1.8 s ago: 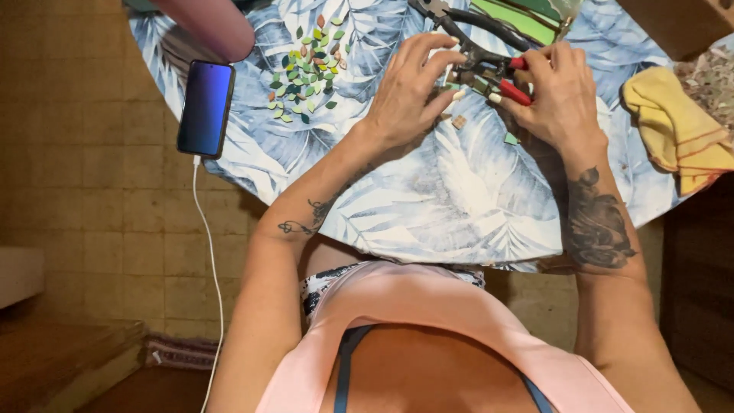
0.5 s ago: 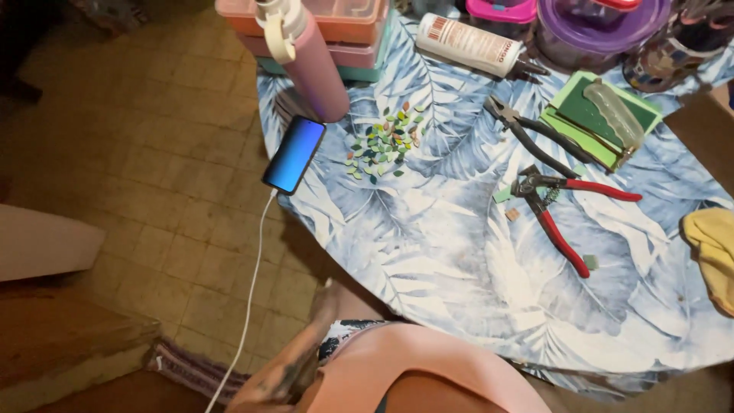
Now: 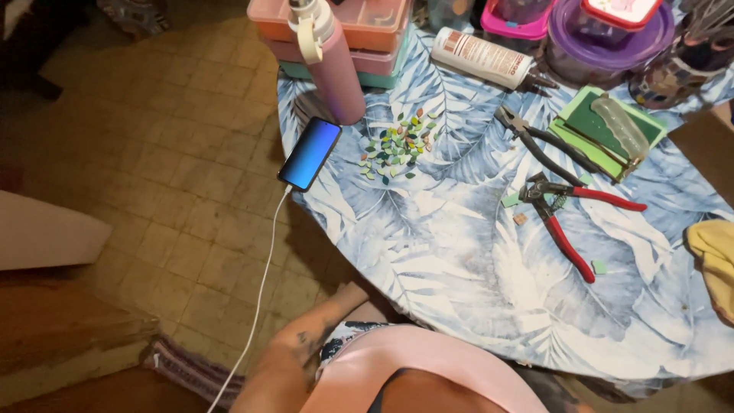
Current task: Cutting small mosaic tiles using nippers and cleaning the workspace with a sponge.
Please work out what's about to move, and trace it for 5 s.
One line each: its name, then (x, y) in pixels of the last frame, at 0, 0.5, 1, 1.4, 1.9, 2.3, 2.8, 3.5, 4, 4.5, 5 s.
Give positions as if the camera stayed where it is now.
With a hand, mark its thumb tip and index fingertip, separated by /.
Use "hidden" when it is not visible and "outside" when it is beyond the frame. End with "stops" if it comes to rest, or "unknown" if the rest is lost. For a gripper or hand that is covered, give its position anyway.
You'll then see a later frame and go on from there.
left hand: (376, 288)/(377, 280) (340, 368)/(348, 370) (509, 186)/(521, 173) (514, 194)/(527, 179) (493, 184)/(516, 175) (496, 191)/(521, 179) (499, 197)/(524, 186) (516, 220)/(543, 205) (511, 213)/(529, 201) (513, 225)/(532, 216) (382, 192)/(378, 171)

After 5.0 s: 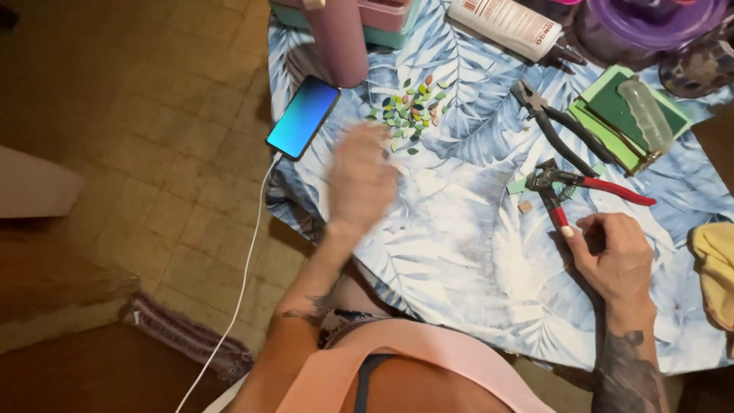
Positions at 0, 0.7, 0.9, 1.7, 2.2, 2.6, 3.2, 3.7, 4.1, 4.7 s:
red-handled tile nippers: (568, 195) (632, 187) (715, 199) (658, 164) (647, 163) (660, 164) (647, 161) (569, 175) (553, 179) (554, 178)
small green mosaic tile: (516, 186) (516, 186) (516, 186) (516, 186) (516, 186) (516, 186) (527, 174) (526, 143) (528, 144) (532, 150)
left hand: (392, 162)/(390, 136) (527, 189)/(548, 148) (544, 174)/(563, 153) (531, 199)/(535, 172) (517, 177)/(534, 172) (505, 141)/(512, 136) (527, 179)/(536, 165) (521, 140)/(530, 133) (522, 140)/(530, 135) (526, 145)/(534, 140)
right hand: (572, 227)/(587, 227) (636, 226)/(641, 227) (705, 237)/(708, 245) (615, 170)/(602, 166) (604, 163)/(597, 159) (610, 168)/(606, 160) (603, 173)/(593, 166) (588, 206)/(588, 179) (576, 203)/(579, 175) (573, 205)/(576, 176)

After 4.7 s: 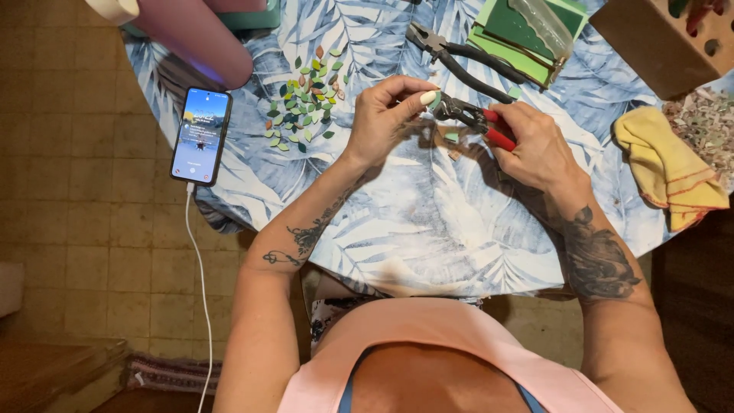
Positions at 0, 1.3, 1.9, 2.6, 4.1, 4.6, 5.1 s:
red-handled tile nippers: (473, 117) (472, 121) (479, 117) (507, 136) (469, 128) stops
small green mosaic tile: (435, 101) (434, 104) (440, 98) (458, 143) (431, 114) stops
left hand: (426, 98)/(432, 90) (432, 110)/(430, 113) (409, 81)/(426, 103) (437, 148)/(452, 118) (424, 110)/(422, 120) (425, 102)/(424, 121) (421, 102)/(424, 122)
right hand: (495, 140)/(490, 111) (496, 149)/(491, 114) (503, 142)/(497, 112) (556, 118)/(563, 103) (497, 152)/(488, 114) (490, 154)/(487, 118) (490, 145)/(489, 129)

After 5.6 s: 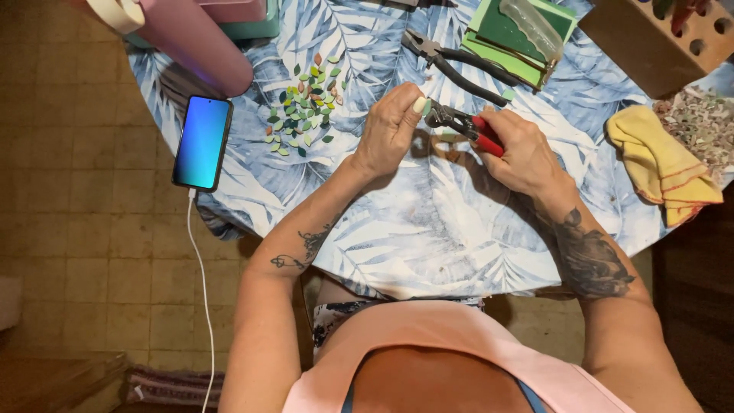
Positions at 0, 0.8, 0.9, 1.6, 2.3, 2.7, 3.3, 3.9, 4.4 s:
red-handled tile nippers: (464, 124) (463, 126) (462, 127) (460, 132) (457, 136) (459, 138) (464, 126) stops
small green mosaic tile: (427, 108) (425, 115) (425, 115) (421, 122) (419, 129) (420, 131) (430, 113) stops
left hand: (421, 103)/(419, 119) (419, 108)/(418, 124) (420, 110)/(417, 124) (413, 114)/(421, 123) (413, 124)/(412, 132) (415, 125)/(412, 134) (423, 112)/(421, 125) stops

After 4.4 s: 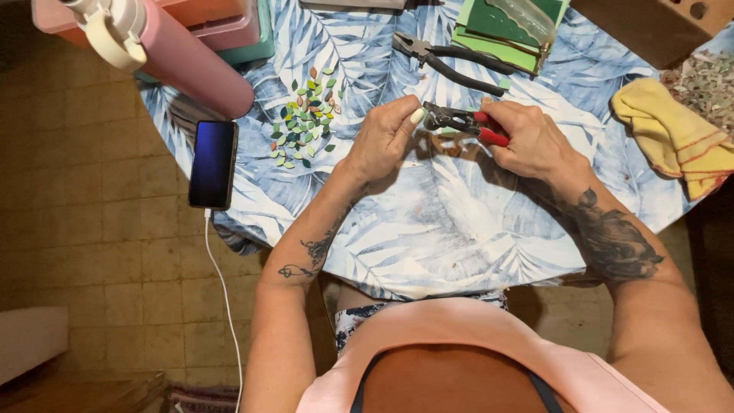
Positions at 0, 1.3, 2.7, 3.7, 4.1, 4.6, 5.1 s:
right hand: (490, 144)/(479, 117) (486, 146)/(477, 117) (487, 143)/(479, 127) (482, 149)/(471, 117) (476, 155)/(464, 117) (476, 154)/(466, 116) (484, 154)/(471, 121)

